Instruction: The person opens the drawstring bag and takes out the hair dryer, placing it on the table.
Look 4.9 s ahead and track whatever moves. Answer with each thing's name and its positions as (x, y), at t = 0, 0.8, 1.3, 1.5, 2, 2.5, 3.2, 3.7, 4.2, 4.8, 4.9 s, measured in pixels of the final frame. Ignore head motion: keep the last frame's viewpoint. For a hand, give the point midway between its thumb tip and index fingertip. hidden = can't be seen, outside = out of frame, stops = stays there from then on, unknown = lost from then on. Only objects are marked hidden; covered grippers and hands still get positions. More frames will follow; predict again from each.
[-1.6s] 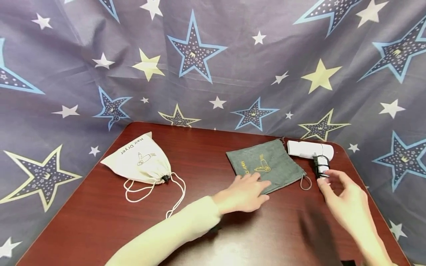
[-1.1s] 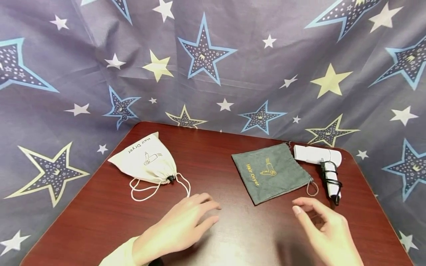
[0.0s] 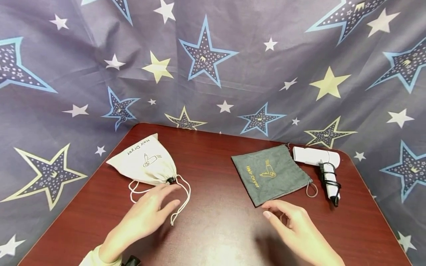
pink hair dryer with black cord: (171, 180) (171, 180) (171, 180) (171, 180) (171, 180) (171, 180) (177, 181) (182, 182) stops
left hand: (175, 193) (156, 182) (159, 178) (159, 178) (158, 178) (160, 181) (166, 182) (167, 184) stops
right hand: (256, 211) (231, 204) (220, 200) (214, 197) (198, 191) (187, 191) (187, 192) (185, 177) (181, 176) stops

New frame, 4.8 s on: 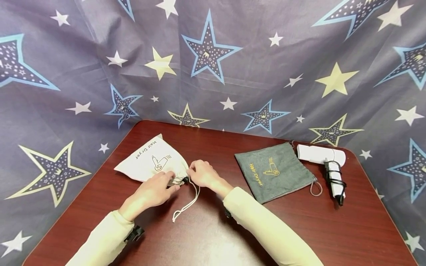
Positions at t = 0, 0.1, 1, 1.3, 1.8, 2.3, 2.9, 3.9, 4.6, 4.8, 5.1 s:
cream drawstring bag: (155, 160) (155, 161) (161, 163) (164, 164) (169, 166) (172, 170) stops
pink hair dryer with black cord: (186, 180) (186, 180) (188, 186) (190, 189) (194, 193) (199, 197) (201, 200) stops
left hand: (172, 182) (172, 182) (175, 187) (178, 189) (183, 193) (186, 197) (179, 202) (179, 201) (183, 199) stops
right hand: (184, 172) (184, 172) (189, 179) (192, 181) (196, 185) (201, 189) (203, 192) (199, 193) stops

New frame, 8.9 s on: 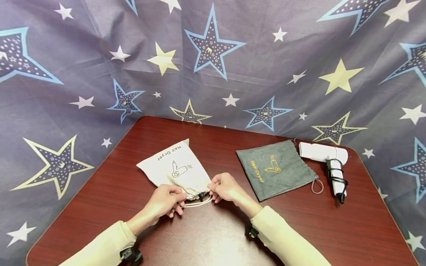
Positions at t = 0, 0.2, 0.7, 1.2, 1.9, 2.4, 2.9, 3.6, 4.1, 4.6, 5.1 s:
left hand: (182, 196) (181, 197) (179, 199) (178, 199) (177, 200) (177, 200) (176, 200) (175, 201) (173, 201) (172, 202) (183, 202)

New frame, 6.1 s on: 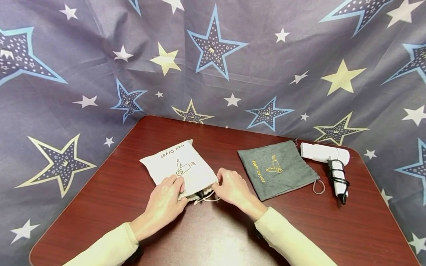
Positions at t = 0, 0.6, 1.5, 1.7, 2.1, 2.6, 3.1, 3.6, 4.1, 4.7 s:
cream drawstring bag: (180, 169) (181, 170) (181, 170) (181, 170) (181, 171) (182, 171) (181, 172) (183, 175) stops
pink hair dryer with black cord: (200, 194) (200, 194) (200, 194) (200, 194) (200, 194) (200, 194) (204, 194) (212, 191) (213, 191) hidden
left hand: (176, 195) (170, 197) (160, 198) (160, 196) (159, 200) (160, 206) (164, 209) (181, 203) (160, 146) (162, 152)
right hand: (212, 183) (216, 181) (218, 180) (217, 180) (219, 181) (219, 180) (220, 177) (218, 183) (210, 192) (208, 194)

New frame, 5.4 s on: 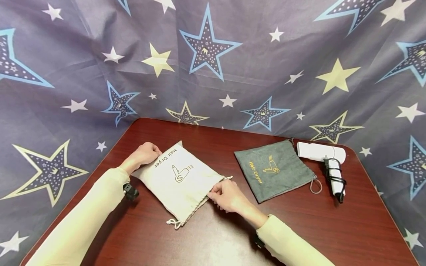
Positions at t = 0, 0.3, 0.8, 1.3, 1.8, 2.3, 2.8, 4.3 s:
right hand: (204, 196) (205, 195) (207, 198) (207, 198) (211, 200) (209, 200) (212, 202) (213, 203)

